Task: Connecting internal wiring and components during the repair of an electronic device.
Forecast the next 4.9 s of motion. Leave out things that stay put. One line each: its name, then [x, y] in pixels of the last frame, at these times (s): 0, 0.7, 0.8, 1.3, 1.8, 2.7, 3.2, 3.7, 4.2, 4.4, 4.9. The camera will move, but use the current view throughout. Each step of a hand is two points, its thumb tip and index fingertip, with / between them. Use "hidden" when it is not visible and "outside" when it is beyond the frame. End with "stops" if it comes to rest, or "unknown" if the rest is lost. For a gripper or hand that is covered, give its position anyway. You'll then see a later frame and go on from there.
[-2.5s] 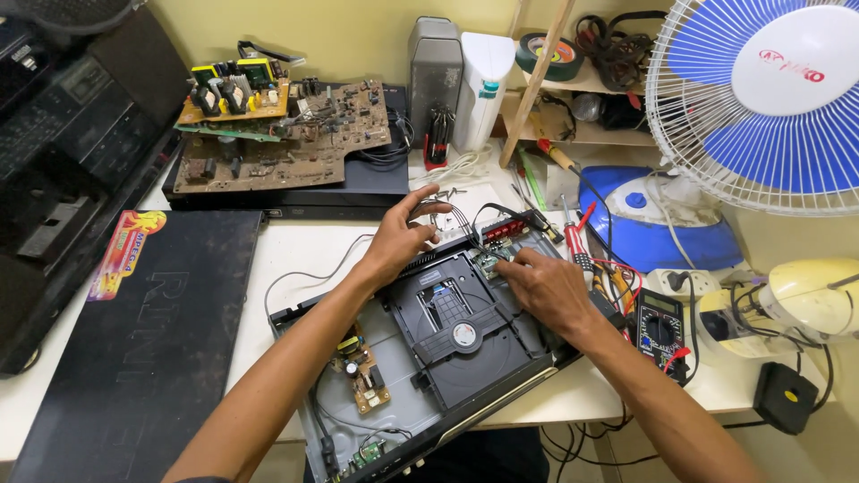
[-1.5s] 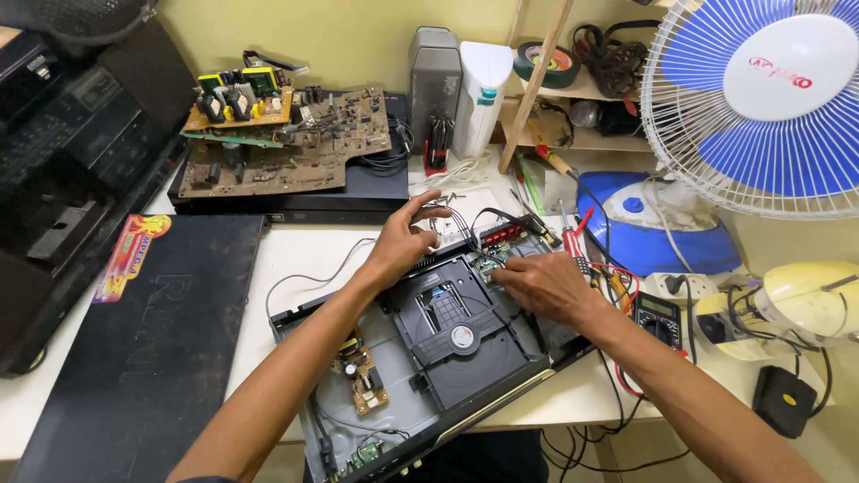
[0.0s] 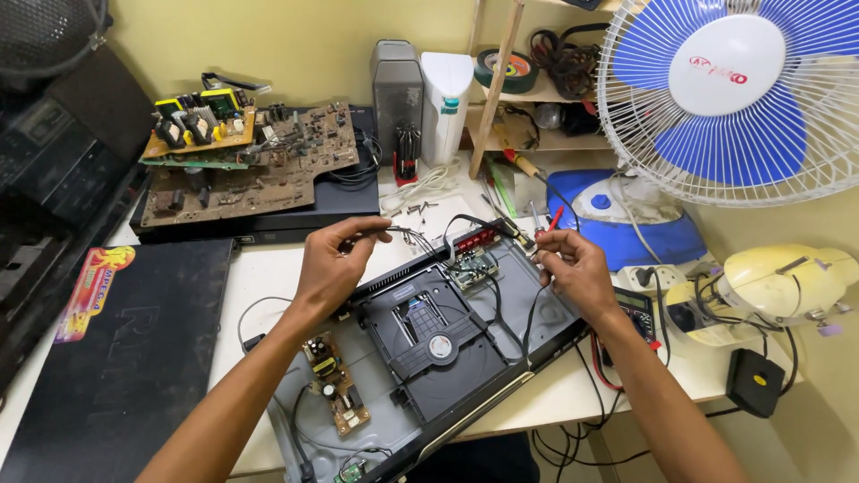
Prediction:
black ribbon cable with white connector: [530, 318] [509, 313] [506, 314] [503, 317] [504, 316] [515, 327] [516, 328] [522, 312] [529, 324] [526, 328] [518, 320]
left hand: [369, 241]/[393, 223] [369, 261]/[377, 234] [386, 257]/[391, 239] [467, 273]/[465, 264] [463, 267]/[465, 256] [444, 277]/[460, 266] [451, 278]/[458, 273] [463, 263]/[471, 254] [465, 273]/[475, 264] [469, 288]/[483, 288] [462, 300]/[478, 297]
right hand: [542, 255]/[538, 240] [478, 267]/[477, 257] [476, 274]/[478, 262] [470, 282]/[470, 256] [471, 270]/[468, 263] [477, 275]/[469, 272] [476, 278]/[468, 273] [500, 261]/[495, 255] [509, 279]/[503, 275] [502, 282]/[497, 276] [497, 283]/[494, 277]

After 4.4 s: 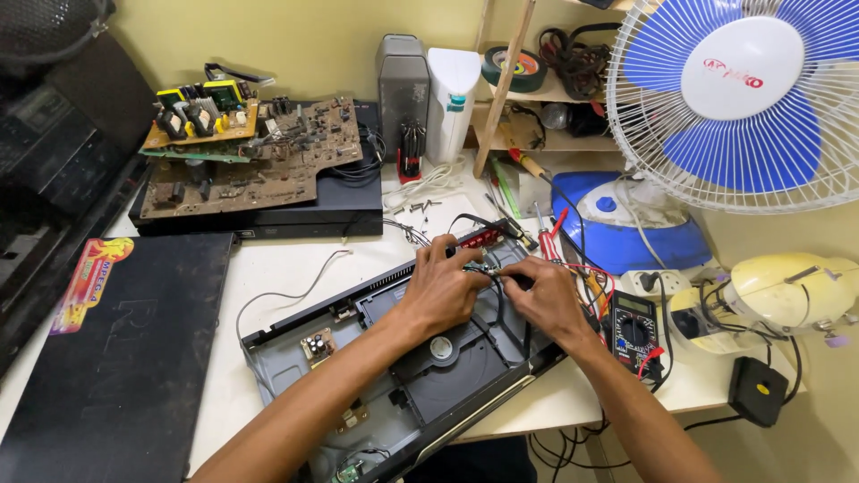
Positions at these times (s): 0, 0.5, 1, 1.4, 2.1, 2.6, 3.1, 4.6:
black ribbon cable with white connector: [528, 329] [519, 321] [519, 321] [521, 322] [522, 326] [524, 319] [517, 337] [505, 342]
left hand: [471, 287]/[485, 287] [464, 300]/[480, 296] [456, 300]/[467, 303] [451, 297]/[465, 300] [493, 337]/[479, 320] [498, 418]/[500, 346] [493, 429]/[489, 355] [428, 281]/[451, 282]
right hand: [504, 283]/[499, 276] [499, 283]/[497, 277] [498, 282]/[495, 275] [502, 279]/[501, 269] [489, 275]/[488, 268] [512, 273]/[512, 268] [507, 294]/[505, 292] [472, 289]/[467, 282]

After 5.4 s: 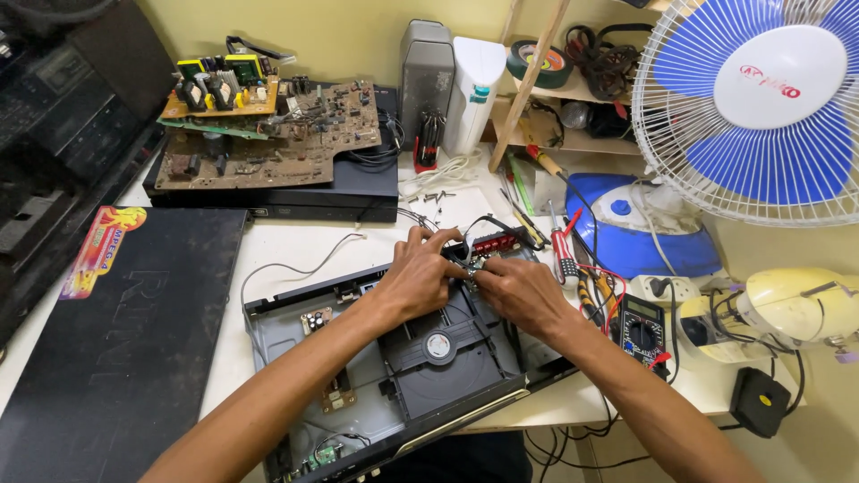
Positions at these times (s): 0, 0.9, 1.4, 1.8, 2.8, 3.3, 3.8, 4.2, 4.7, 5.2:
black ribbon cable with white connector: [513, 334] [513, 331] [512, 332] [512, 332] [526, 325] [531, 322] [528, 319] [535, 314] [527, 317] [530, 319]
left hand: [441, 281]/[465, 282] [439, 280]/[467, 282] [441, 279]/[465, 286] [447, 277]/[461, 287] [444, 278]/[465, 288] [449, 270]/[471, 279] [486, 281]/[495, 283] [499, 262]/[506, 259] [469, 248]/[471, 239] [472, 253]/[466, 235]
right hand: [480, 284]/[483, 282] [482, 284]/[481, 280] [480, 285]/[483, 286] [489, 280]/[483, 284] [517, 282]/[513, 279] [521, 279]/[511, 274] [515, 276]/[506, 272] [535, 269]/[531, 255] [525, 279]/[530, 253] [524, 280]/[524, 262]

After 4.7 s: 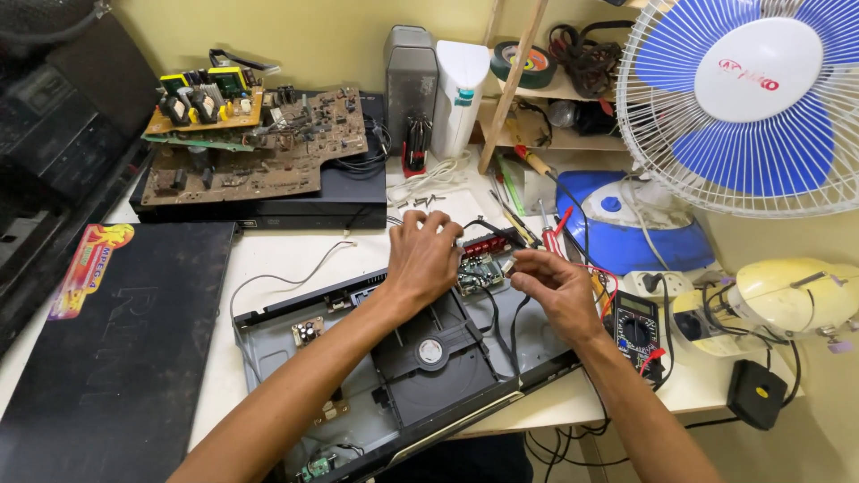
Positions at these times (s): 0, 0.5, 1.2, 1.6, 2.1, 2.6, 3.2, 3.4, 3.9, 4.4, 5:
thin black and white wire bundle: [400, 223] [398, 212] [405, 212] [405, 212] [405, 212] [405, 212] [401, 208] [400, 209] [402, 210] [407, 219] [443, 236]
left hand: [457, 250]/[458, 240] [459, 255]/[453, 237] [479, 301]/[484, 297] [474, 301]/[485, 300] [465, 302]/[484, 300] [449, 294]/[462, 295] [411, 266]/[445, 229] [413, 266]/[449, 232] [418, 268]/[449, 241] [417, 267]/[454, 244] [437, 230]/[438, 229]
right hand: [513, 279]/[517, 253] [511, 280]/[511, 262] [494, 281]/[483, 264] [503, 270]/[497, 250] [494, 263]/[489, 259] [512, 271]/[498, 263] [490, 287]/[481, 276] [487, 284]/[483, 276] [488, 284]/[485, 278] [500, 263]/[499, 254] [506, 242]/[506, 231]

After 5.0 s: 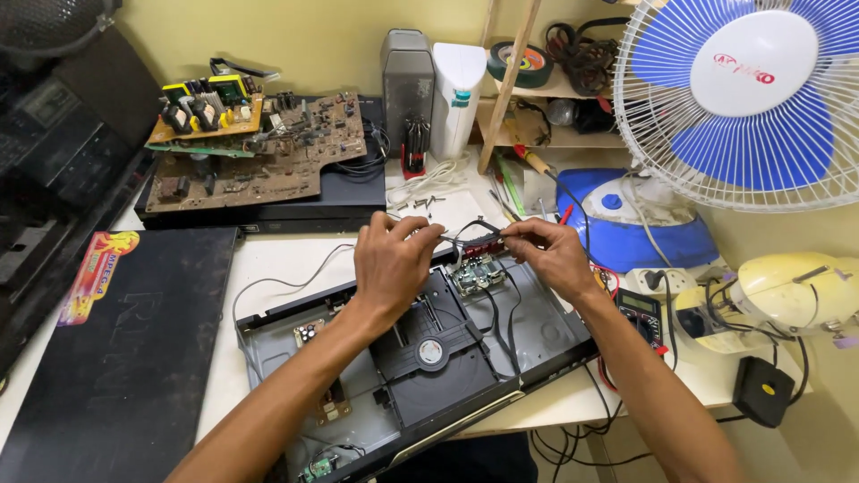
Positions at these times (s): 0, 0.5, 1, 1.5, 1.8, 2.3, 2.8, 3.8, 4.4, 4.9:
thin black and white wire bundle: [443, 239] [454, 252] [421, 218] [440, 216] [485, 253] [484, 245] hidden hidden hidden hidden
left hand: [436, 233]/[437, 232] [449, 242]/[453, 246] [413, 241]/[418, 232] [433, 244]/[436, 248] [483, 277]/[480, 266] [478, 273]/[482, 264] [478, 289]/[481, 270] [497, 274]/[493, 266] [466, 302]/[474, 293] [453, 297]/[464, 291]
right hand: [506, 243]/[505, 233] [507, 245]/[501, 230] [508, 283]/[502, 270] [488, 280]/[490, 268] [487, 285]/[489, 266] [482, 275]/[482, 264] [494, 279]/[492, 275] [496, 274]/[493, 266] [494, 277]/[490, 274] [493, 283]/[489, 285]

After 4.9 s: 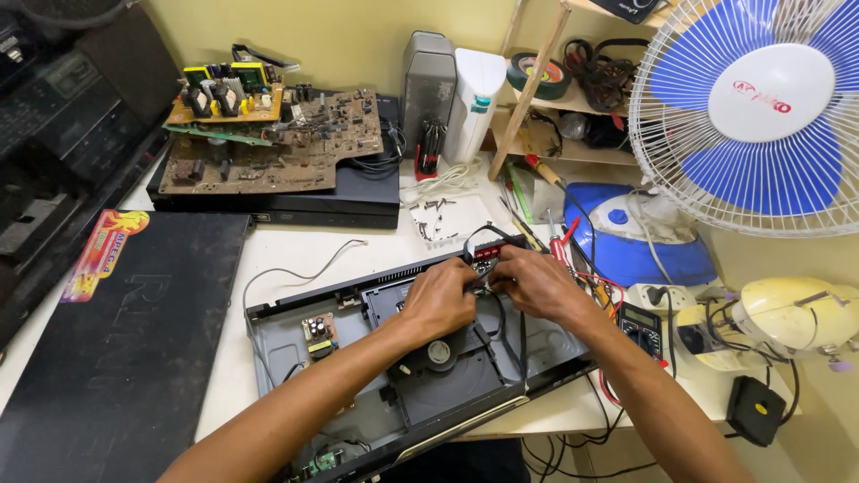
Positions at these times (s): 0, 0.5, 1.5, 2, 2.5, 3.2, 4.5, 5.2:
left hand: [465, 298]/[475, 293] [460, 293]/[467, 295] [461, 296]/[464, 296] [460, 295]/[468, 292] [463, 290]/[471, 276] [472, 298]/[479, 289] [470, 294]/[476, 288] [471, 314]/[478, 310]

